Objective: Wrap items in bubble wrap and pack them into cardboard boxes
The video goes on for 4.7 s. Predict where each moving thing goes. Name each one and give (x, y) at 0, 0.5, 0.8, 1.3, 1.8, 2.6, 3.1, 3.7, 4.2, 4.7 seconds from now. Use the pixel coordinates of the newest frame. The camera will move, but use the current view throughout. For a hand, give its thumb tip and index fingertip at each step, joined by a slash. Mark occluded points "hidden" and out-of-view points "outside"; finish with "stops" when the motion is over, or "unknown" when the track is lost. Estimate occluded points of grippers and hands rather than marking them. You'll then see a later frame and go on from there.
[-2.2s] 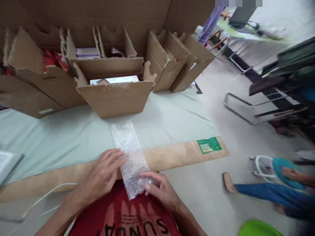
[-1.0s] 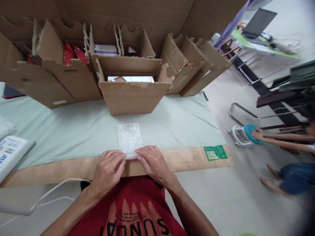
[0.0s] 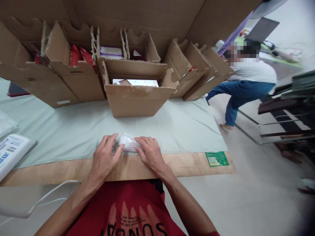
bubble wrap sheet: (128, 143) (129, 148) (143, 152) (194, 58) (163, 77) (164, 87) stops
cardboard box holding a white carton: (138, 93) (138, 93) (138, 93) (138, 93) (138, 93) (138, 93) (138, 93) (151, 107) (154, 113) (148, 123)
left hand: (121, 144)/(119, 136) (131, 148)/(129, 143) (144, 156)/(143, 148) (126, 105)/(125, 80) (126, 101)/(129, 80) (128, 103)/(127, 81) (126, 103)/(111, 69) (128, 126)/(116, 105) (118, 136)/(107, 110) (119, 132)/(111, 114)
right hand: (137, 146)/(134, 139) (138, 154)/(137, 148) (144, 158)/(142, 138) (201, 62)/(203, 63) (165, 78)/(168, 80) (165, 82)/(166, 88) (177, 74)/(173, 80) (177, 122)/(181, 106) (180, 132)/(190, 113) (171, 149)/(182, 131)

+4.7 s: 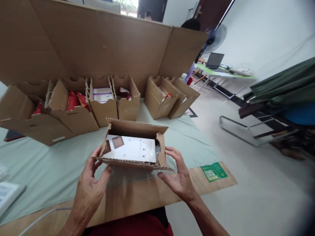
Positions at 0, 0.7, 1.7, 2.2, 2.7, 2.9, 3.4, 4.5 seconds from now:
cardboard box holding a white carton: (134, 148) (167, 142) (150, 104) (144, 90) stops
cardboard box holding dark red pouches: (127, 98) (127, 98) (127, 98) (127, 98) (127, 98) (127, 98) (136, 119) (133, 120)
left hand: (110, 161)/(102, 145) (132, 155)/(124, 139) (134, 166)/(136, 155) (134, 166)/(137, 156) (134, 166)/(137, 155) (134, 167)/(136, 155) (118, 171)/(116, 156) (119, 149)/(105, 133)
right hand: (160, 170)/(165, 150) (177, 163)/(196, 143) unknown

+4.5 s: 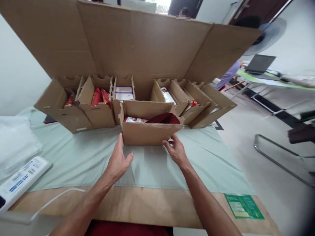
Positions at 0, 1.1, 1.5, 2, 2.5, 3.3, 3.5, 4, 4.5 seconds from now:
bubble wrap sheet: hidden (1, 140) (46, 147) (126, 177) (136, 176) (135, 167) (132, 171) (148, 179) (131, 173)
left hand: (131, 152)/(120, 133) (118, 173)/(121, 157) (106, 175)/(107, 158) (116, 174)/(117, 172) (125, 173)/(130, 168) (104, 173)/(96, 155) (122, 173)/(128, 154) (108, 167)/(111, 168) (124, 175)/(129, 164)
right hand: (164, 140)/(164, 135) (21, 137)/(19, 140) (81, 146)/(81, 148) (142, 185)/(140, 174) (147, 194)/(150, 166) (179, 171)/(176, 170) (176, 182)/(175, 193) (192, 182)/(190, 194) (157, 177)/(150, 170)

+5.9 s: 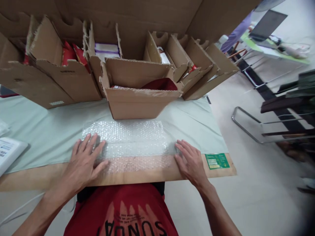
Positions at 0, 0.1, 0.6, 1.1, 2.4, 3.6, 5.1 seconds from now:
bubble wrap sheet: (130, 147) (127, 146) (130, 143) (131, 143) (96, 136) (98, 142) (186, 43)
left hand: (106, 158)/(105, 142) (109, 171)/(112, 150) (88, 159)/(92, 153) (93, 145)/(87, 139) (92, 158)/(88, 144) (93, 162)/(91, 151) (113, 100)/(116, 77)
right hand: (175, 153)/(171, 143) (179, 160)/(169, 151) (176, 145)/(171, 145) (167, 140)/(171, 132) (104, 152)/(112, 129) (108, 155)/(101, 149) (200, 55)/(213, 28)

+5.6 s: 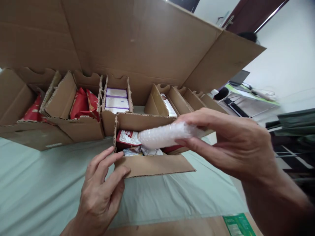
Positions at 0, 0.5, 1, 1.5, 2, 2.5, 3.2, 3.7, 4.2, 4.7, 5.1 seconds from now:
cardboard box holding dark red pouches: (150, 146) (149, 147) (146, 148) (146, 148) (124, 181) (147, 196) (143, 178) (153, 163) (149, 134) (148, 113) (148, 113)
bubble wrap sheet: (167, 136) (137, 150) (142, 148) (150, 107) stops
left hand: (117, 173)/(129, 169) (117, 173)/(128, 172) (116, 177)/(119, 163) (135, 160)/(123, 134) (89, 216)/(83, 180) (106, 234)/(92, 186) outside/(145, 229) outside/(168, 216) (161, 185)/(164, 165) (161, 165)/(161, 150) (127, 228)/(137, 211)
right hand: (179, 131)/(173, 126) (146, 151)/(136, 147) (157, 149)/(144, 143) (170, 158)/(166, 147) (169, 200)/(169, 172) (182, 223)/(178, 200) (176, 147)/(167, 130) (172, 134)/(160, 125) (162, 145)/(156, 142) (161, 146)/(155, 141) (139, 140)/(137, 124)

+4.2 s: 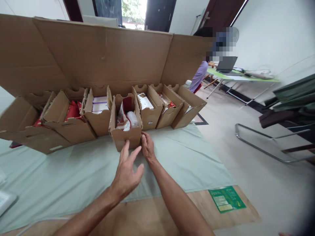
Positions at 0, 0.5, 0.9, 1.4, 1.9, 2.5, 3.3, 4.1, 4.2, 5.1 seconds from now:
cardboard box holding dark red pouches: (126, 125) (125, 99) stops
cardboard box holding white and purple packs: (99, 111) (99, 111) (99, 111) (96, 127) (135, 157) (132, 130) (132, 130) (132, 130) (132, 130) (127, 135)
bubble wrap sheet: hidden hidden hidden hidden hidden outside outside (91, 159) (107, 167) (122, 191)
left hand: (139, 163)/(141, 147) (142, 149)/(142, 138) (119, 204)/(125, 189) (98, 195)/(93, 179) (102, 178)/(102, 166) (103, 194)/(105, 175) (103, 198)/(105, 178) (73, 195)/(78, 175) (74, 196)/(80, 175) (106, 161)/(93, 143)
right hand: (143, 134)/(140, 133) (143, 135)/(140, 133) (116, 129)/(114, 118) (110, 140)/(109, 143) (157, 179)/(159, 163) (125, 167)/(127, 170) outside (107, 158)/(114, 161) (131, 168)/(137, 168) (146, 153)/(150, 141)

